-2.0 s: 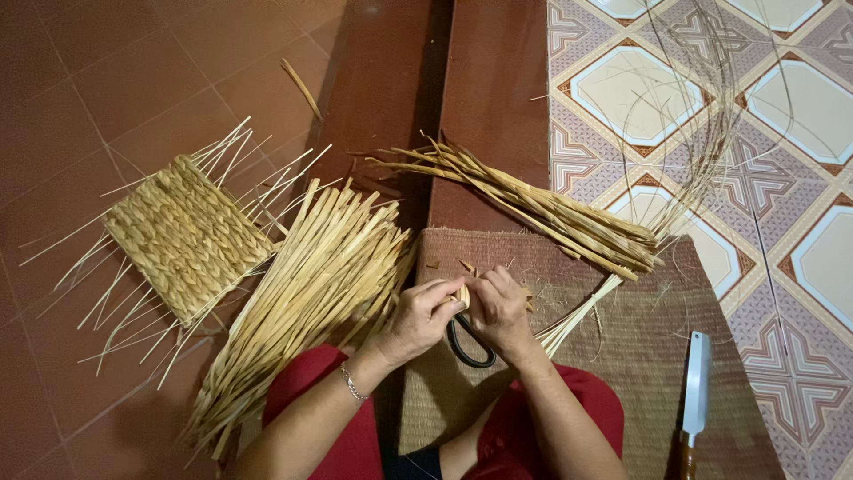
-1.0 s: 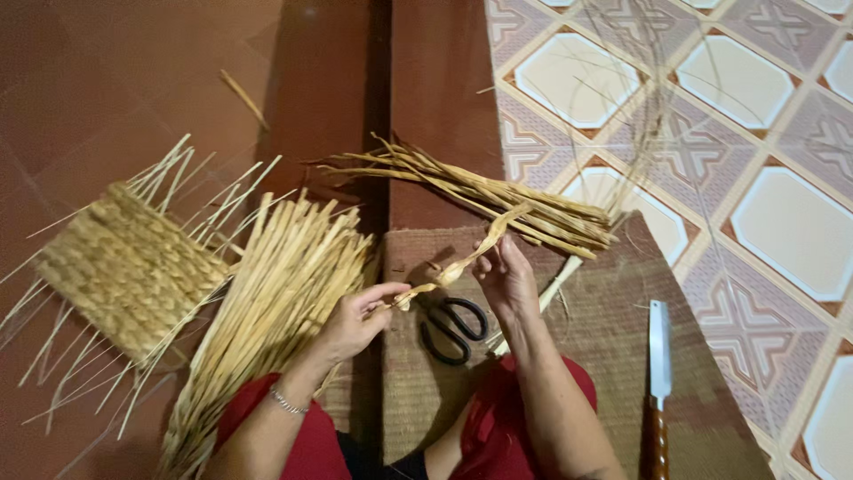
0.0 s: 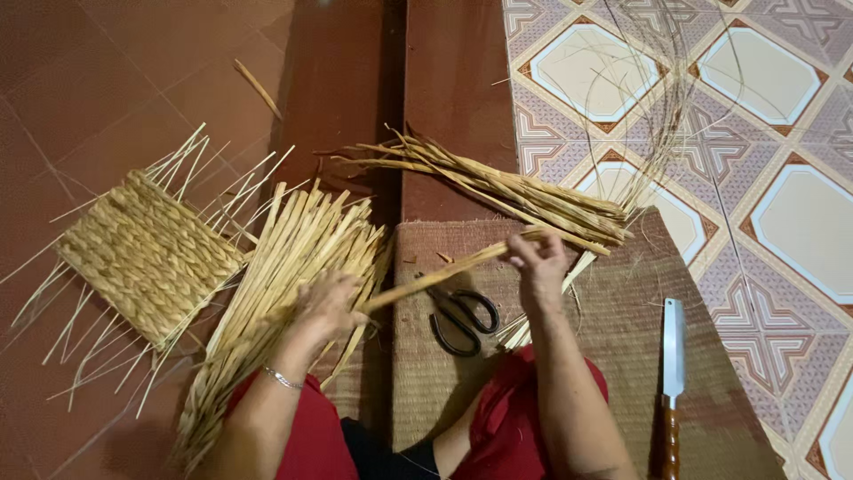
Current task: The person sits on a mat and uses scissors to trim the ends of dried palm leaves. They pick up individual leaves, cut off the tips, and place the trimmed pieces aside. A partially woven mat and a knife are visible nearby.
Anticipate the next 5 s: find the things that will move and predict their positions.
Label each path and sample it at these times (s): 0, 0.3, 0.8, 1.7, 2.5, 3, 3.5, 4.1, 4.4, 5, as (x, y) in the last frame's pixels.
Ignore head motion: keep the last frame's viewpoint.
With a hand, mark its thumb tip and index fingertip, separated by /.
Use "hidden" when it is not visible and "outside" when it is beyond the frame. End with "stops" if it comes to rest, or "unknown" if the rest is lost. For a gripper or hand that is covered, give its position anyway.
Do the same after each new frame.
black-handled scissors: (457, 315) (457, 315) (457, 315) (453, 286) (426, 309) (428, 308) (428, 309) (453, 292) (442, 302) (452, 312)
dried palm leaf strip: (445, 273) (443, 264) (431, 267) (393, 295) (393, 291) (395, 292) (399, 294) (395, 297) (406, 265) (460, 283)
left hand: (366, 321)/(363, 281) (430, 290)/(431, 279) (429, 285)/(431, 275) (388, 256)/(390, 257) (393, 255)/(398, 261) (395, 259)/(395, 268) (401, 267)/(402, 274) (400, 265)/(401, 270) (405, 269)/(412, 268) (444, 301)/(436, 319)
right hand: (515, 236)/(524, 233) (444, 269)/(449, 255) (439, 273)/(440, 273) (457, 300)/(469, 278) (413, 328)/(425, 274) (417, 319)/(424, 279) (415, 320)/(423, 281) (447, 310)/(459, 278) (444, 300)/(445, 291) (498, 259)/(484, 263)

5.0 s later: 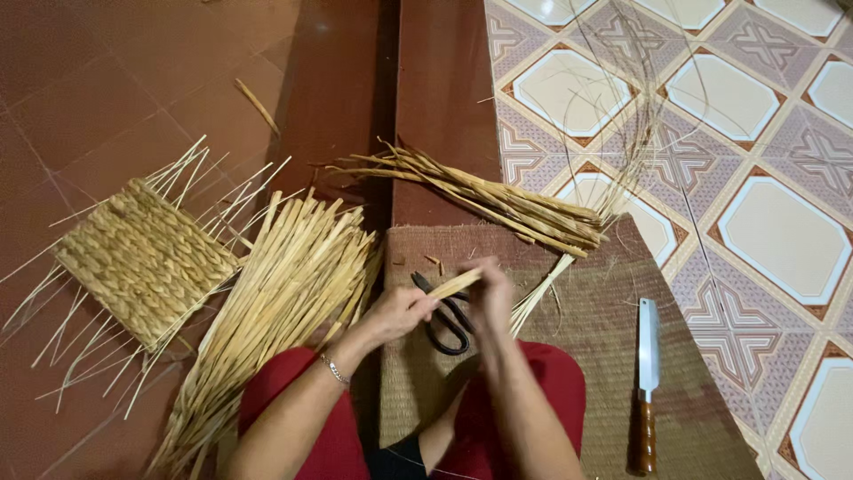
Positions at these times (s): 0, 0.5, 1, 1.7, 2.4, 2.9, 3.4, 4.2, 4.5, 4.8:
dried palm leaf strip: (450, 287) (492, 284) (426, 188) hidden hidden hidden hidden hidden hidden hidden
dried palm leaf strip: hidden hidden hidden hidden (365, 270) (388, 272) (413, 293) (409, 292) (398, 282) (411, 290)
left hand: (436, 303)/(429, 322) (417, 309)/(411, 327) (381, 185)/(393, 159) (321, 316)/(310, 305) (341, 287)/(348, 284) (354, 270)/(359, 262) (392, 308)/(392, 316) (395, 298)/(399, 307) (382, 282)/(378, 268) (394, 297)/(396, 299)
right hand: (485, 263)/(472, 267) (581, 246)/(580, 242) (588, 253)/(594, 247) (589, 245)/(601, 240) (446, 249)/(453, 224) (431, 285)/(428, 278) (444, 275)/(442, 271) (424, 284)/(421, 287) (417, 297)/(417, 288) (426, 290)/(426, 285)

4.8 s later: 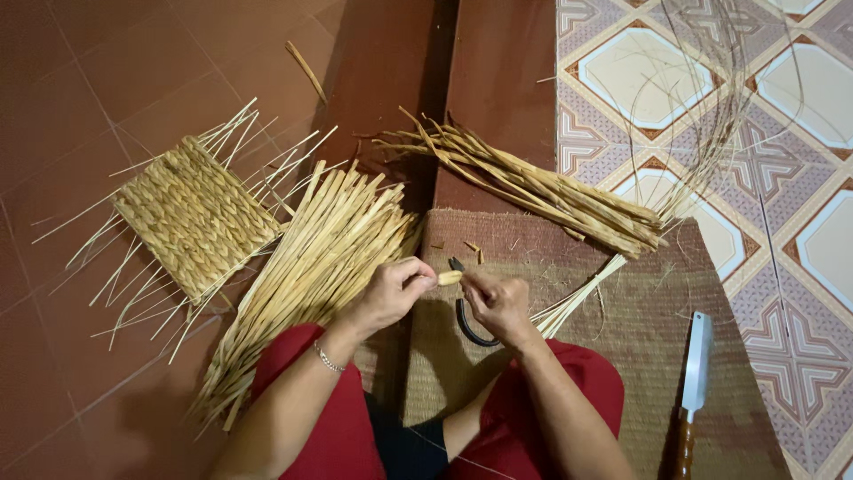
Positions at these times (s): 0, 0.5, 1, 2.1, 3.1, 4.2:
left hand: (431, 282)/(432, 285) (456, 291)/(460, 268) (457, 281)/(455, 275) (419, 266)/(422, 247) (433, 274)/(433, 281) (454, 277)/(454, 284)

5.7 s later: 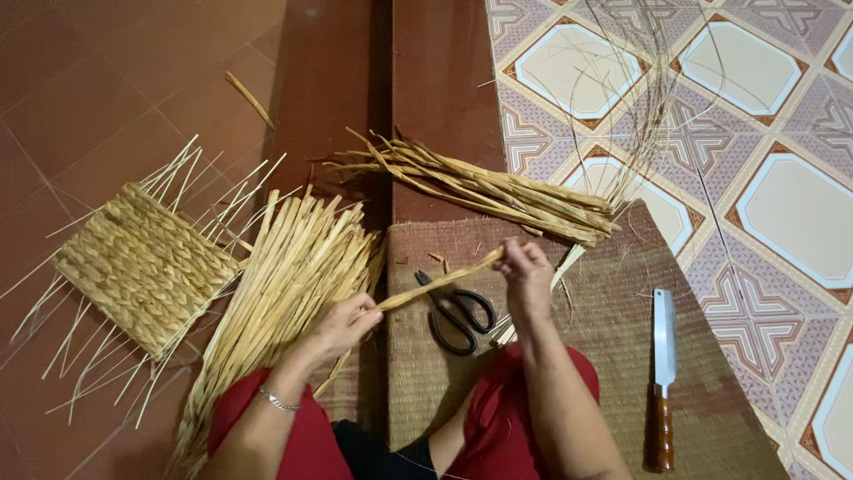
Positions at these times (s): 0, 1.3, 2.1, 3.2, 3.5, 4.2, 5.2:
wide dried palm leaf strip: hidden hidden (356, 270) (408, 279) (391, 274) (406, 285) (424, 289)
left hand: (374, 318)/(368, 328) (327, 306)/(328, 313) (334, 295)/(343, 290) (390, 288)/(394, 295) (375, 268)/(374, 252) (396, 286)/(402, 292) (416, 300)/(419, 268)
right hand: (512, 246)/(507, 252) (594, 230)/(603, 227) (495, 219)/(496, 205) (439, 276)/(442, 283) (422, 306)/(417, 304) (432, 279)/(425, 272) (438, 284)/(435, 283)

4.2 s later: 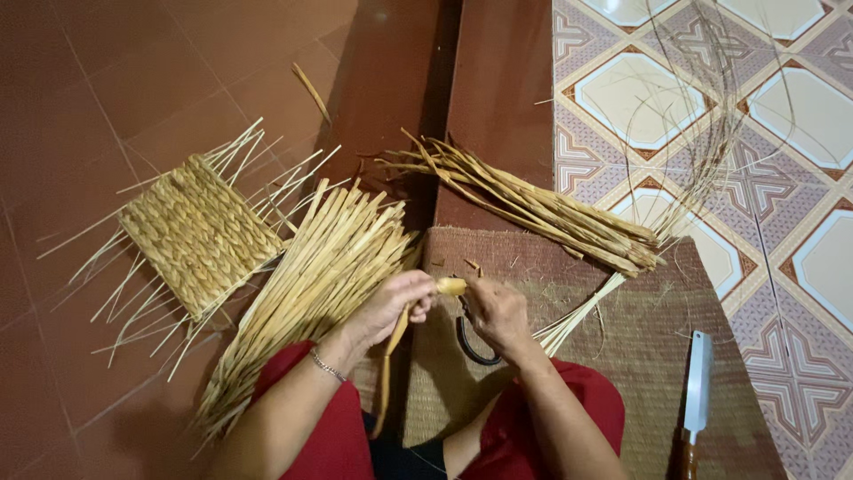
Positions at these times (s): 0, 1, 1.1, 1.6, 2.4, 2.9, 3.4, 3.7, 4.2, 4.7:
wide dried palm leaf strip: (441, 287) (460, 292) (462, 293) (463, 295) (454, 273) (468, 280) (464, 278) (445, 284) stops
left hand: (432, 286)/(437, 293) (451, 301)/(457, 272) (458, 308)/(466, 278) (464, 298)/(464, 288) (449, 282)/(459, 262) (430, 296)/(437, 294) (425, 290)/(433, 277) (423, 287)/(434, 266) (415, 273)/(417, 265) (428, 283)/(426, 280)
right hand: (466, 284)/(460, 277) (473, 290)/(471, 288) (475, 291)/(473, 288) (469, 299)/(472, 290) (497, 279)/(495, 264) (566, 252)/(555, 250) (573, 256)/(578, 248) (473, 288)/(471, 260) (472, 292)/(471, 295) (464, 290)/(461, 280)

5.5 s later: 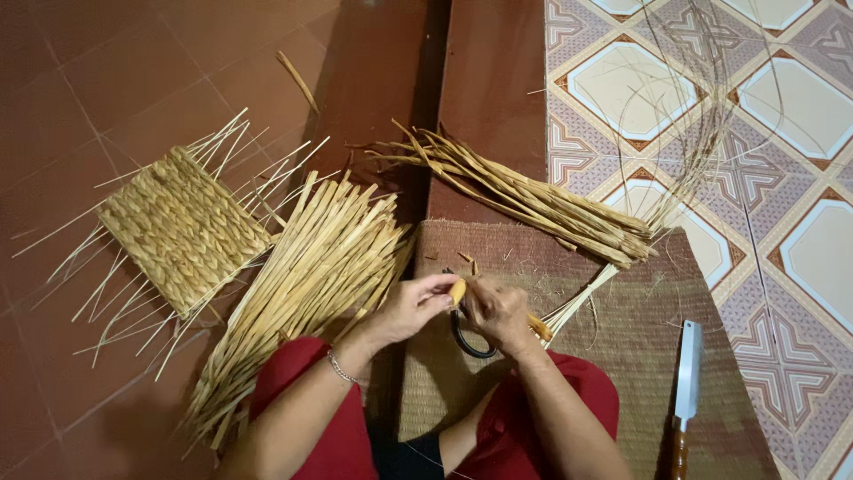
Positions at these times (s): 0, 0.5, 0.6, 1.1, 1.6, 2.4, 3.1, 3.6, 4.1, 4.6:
wide dried palm leaf strip: (457, 289) (459, 290) (458, 288) (457, 270) (440, 280) (445, 288) (448, 287) (452, 287) (445, 284) (454, 273)
left hand: (447, 298)/(456, 278) (457, 294)/(457, 285) (453, 289)/(454, 285) (422, 290)/(424, 274) (423, 284)/(430, 268) (430, 295)/(433, 300) (435, 294)/(436, 296) (450, 294)/(452, 275) (435, 280)/(441, 279) (398, 289)/(411, 282)
right hand: (464, 289)/(464, 281) (464, 292)/(466, 285) (463, 291)/(465, 292) (499, 270)/(494, 270) (462, 285)/(460, 266) (462, 281)/(466, 286) (460, 282)/(459, 279) (461, 283)/(462, 277) (453, 284)/(452, 277) (507, 238)/(489, 237)

